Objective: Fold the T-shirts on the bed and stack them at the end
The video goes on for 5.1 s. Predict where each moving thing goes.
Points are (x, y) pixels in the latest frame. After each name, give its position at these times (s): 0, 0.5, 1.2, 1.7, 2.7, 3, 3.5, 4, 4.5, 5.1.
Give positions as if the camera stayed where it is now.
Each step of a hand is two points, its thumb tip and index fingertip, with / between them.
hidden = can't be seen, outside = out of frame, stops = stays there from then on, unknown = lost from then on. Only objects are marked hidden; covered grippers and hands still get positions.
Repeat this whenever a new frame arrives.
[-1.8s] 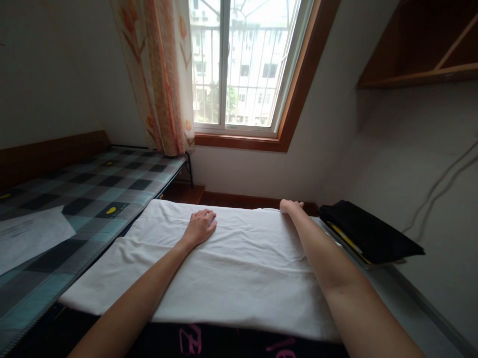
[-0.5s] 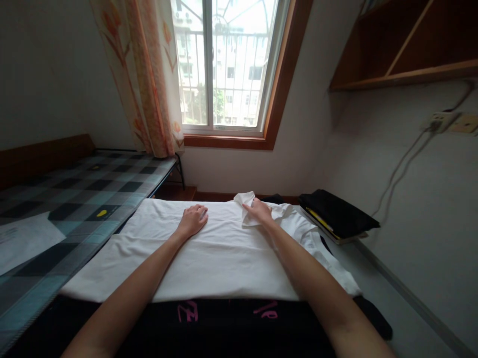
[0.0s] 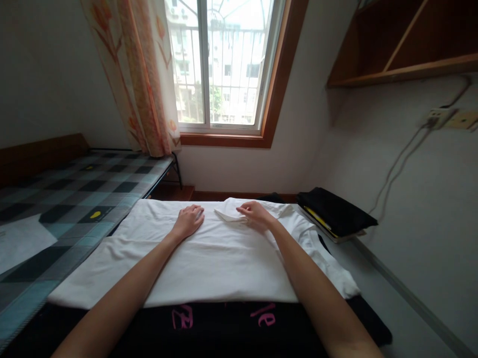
white T-shirt: (217, 253) (215, 252) (226, 252) stops
left hand: (203, 215)/(205, 211) (210, 202)/(208, 203) (232, 197)/(231, 198) (235, 194)/(234, 193) (237, 199)/(237, 193) (235, 200)/(236, 195) stops

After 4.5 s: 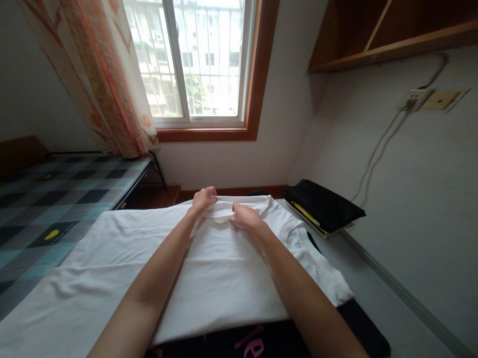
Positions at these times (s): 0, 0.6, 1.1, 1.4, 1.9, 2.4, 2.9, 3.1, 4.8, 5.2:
white T-shirt: (209, 263) (209, 262) (209, 261) (209, 261) (208, 262) (206, 260) (205, 259) (204, 259) (189, 275) (191, 273)
left hand: (215, 199)/(216, 198) (214, 200)/(216, 197) (215, 198)/(217, 197) (215, 199)/(219, 198) (213, 202)/(216, 198) (185, 205)/(186, 204) (149, 207)/(150, 205) unknown
right hand: (232, 220)/(233, 212) (245, 232)/(241, 227) (251, 205)/(245, 199) (265, 198)/(261, 192) (265, 199)/(261, 199) (266, 198)/(263, 197) (267, 198)/(263, 196) (266, 198)/(263, 197) (292, 237)/(287, 235) (292, 235)/(290, 232)

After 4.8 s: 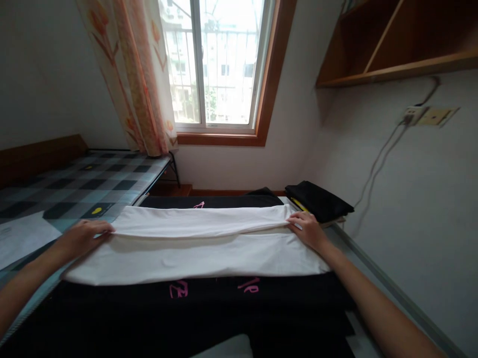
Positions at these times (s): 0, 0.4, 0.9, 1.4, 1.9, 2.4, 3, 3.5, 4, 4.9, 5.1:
white T-shirt: (205, 243) (207, 242) (198, 238) stops
left hand: (113, 238)/(115, 239) (188, 234)/(191, 232) (240, 233)/(239, 232) (236, 228)/(237, 232) (234, 232)/(235, 234) (232, 230)/(236, 231) (230, 229)/(234, 231) (235, 233)/(236, 233) (237, 232)/(236, 234) (236, 237)/(238, 239) (239, 239)/(240, 239)
right hand: (289, 224)/(286, 223) (290, 223)/(288, 221) (285, 219)/(285, 212) (282, 223)/(280, 214) (283, 223)/(282, 222) (283, 225)/(282, 222) (287, 230)/(286, 228) (288, 221)/(295, 227) unknown

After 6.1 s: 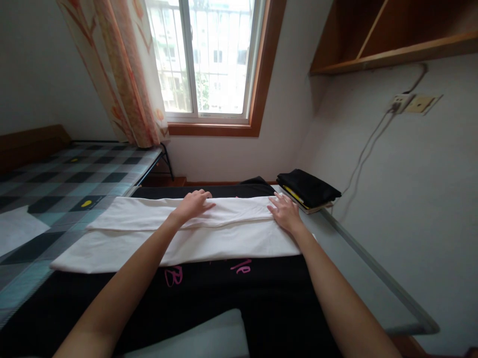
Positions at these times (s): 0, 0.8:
left hand: (214, 207)/(212, 202) (197, 197)/(196, 198)
right hand: (270, 206)/(270, 199) (282, 196)/(278, 194)

